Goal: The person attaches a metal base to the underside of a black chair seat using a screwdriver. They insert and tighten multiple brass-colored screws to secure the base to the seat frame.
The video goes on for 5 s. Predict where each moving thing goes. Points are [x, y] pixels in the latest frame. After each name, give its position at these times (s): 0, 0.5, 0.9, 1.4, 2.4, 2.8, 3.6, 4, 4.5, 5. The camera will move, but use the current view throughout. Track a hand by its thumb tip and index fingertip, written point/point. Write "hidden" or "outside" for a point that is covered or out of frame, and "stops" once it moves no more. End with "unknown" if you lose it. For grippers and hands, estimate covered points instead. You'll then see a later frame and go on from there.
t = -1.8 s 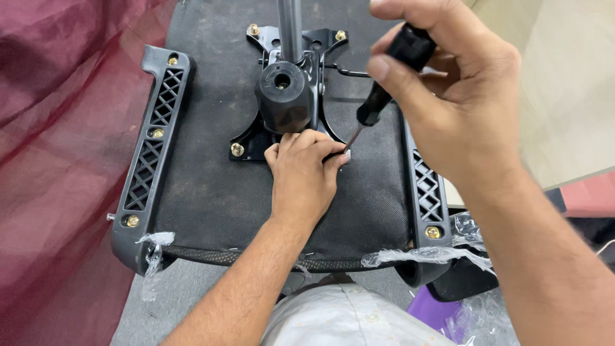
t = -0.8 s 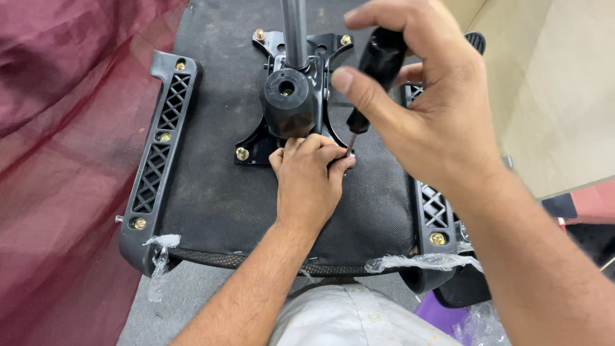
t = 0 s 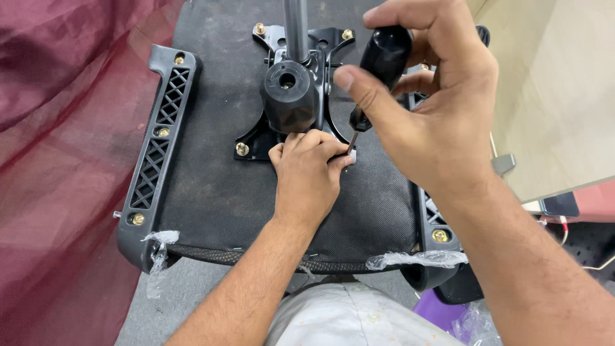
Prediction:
black-handled screwdriver: [372, 90] [381, 89] [378, 94] [386, 91] [376, 86] [398, 94] [372, 104] [371, 107] [366, 103] [380, 102]
left hand: [350, 157]/[346, 153] [350, 158]/[346, 153] [350, 157]/[345, 152] [349, 159]/[347, 155] [348, 158]/[345, 152] [346, 160]/[346, 153] [341, 164]/[345, 153] [343, 164]/[344, 154] [335, 160]/[346, 142] [383, 134]/[378, 103]
right hand: [342, 71]/[369, 20] [350, 61]/[379, 20] [367, 72]/[378, 30] [364, 63]/[378, 21] [356, 77]/[365, 44] [382, 61]/[394, 43] [384, 77]/[382, 70] [370, 90]/[379, 63] [365, 88]/[386, 64] [401, 83]/[386, 72]

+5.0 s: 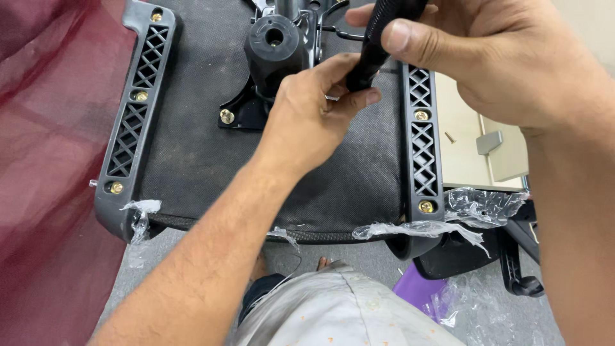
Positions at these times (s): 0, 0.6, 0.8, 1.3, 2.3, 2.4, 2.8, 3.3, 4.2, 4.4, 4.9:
black-handled screwdriver: [371, 56] [355, 66] [348, 63] [357, 62] [357, 56] [358, 59] [358, 63] [355, 63] [214, 37] [197, 34] [190, 27]
brass screw: [333, 126] [331, 128] [333, 127] [332, 129] [332, 124] [332, 123] [332, 127] [333, 127] [314, 117] stops
brass screw: [226, 116] [226, 116] [226, 116] [226, 116] [226, 116] [226, 116] [226, 116] [226, 116] [214, 112] [213, 108] [191, 105]
left hand: [374, 97]/[369, 62] [365, 105]/[367, 82] [362, 92]/[354, 56] [365, 87]/[357, 49] [359, 86]/[367, 61] [361, 91]/[366, 68] [356, 93]/[364, 75] [349, 105]/[345, 55] [217, 116]/[213, 103] [220, 111]/[215, 100] [224, 111]/[218, 103]
right hand: [394, 28]/[379, 15] [356, 48]/[343, 29] [333, 31]/[348, 27] [360, 36]/[374, 23] [347, 32]/[348, 13] [353, 36]/[359, 14] [347, 14]/[335, 31] outside/[362, 22] outside/[242, 4] outside outside

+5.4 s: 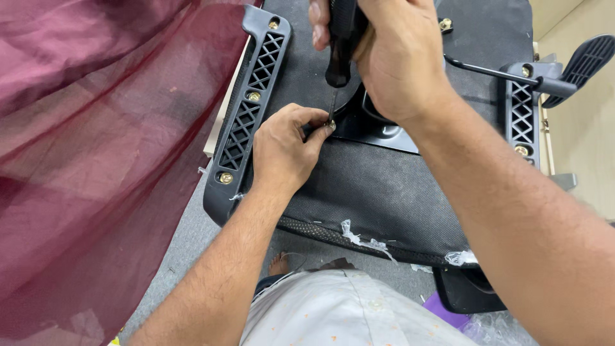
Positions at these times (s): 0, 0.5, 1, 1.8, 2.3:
black-handled screwdriver: [341, 50] [317, 46] [323, 26] [341, 52] [319, 51]
brass screw: [330, 126] [320, 117] [322, 113] [341, 118] [348, 114]
left hand: [330, 128]/[325, 119] [315, 86]/[315, 37] outside/[364, 26] outside/[355, 29] outside/[328, 36]
right hand: outside/[341, 12] outside/[300, 9] outside/[380, 4] [375, 79]/[388, 63] [374, 77]/[388, 64]

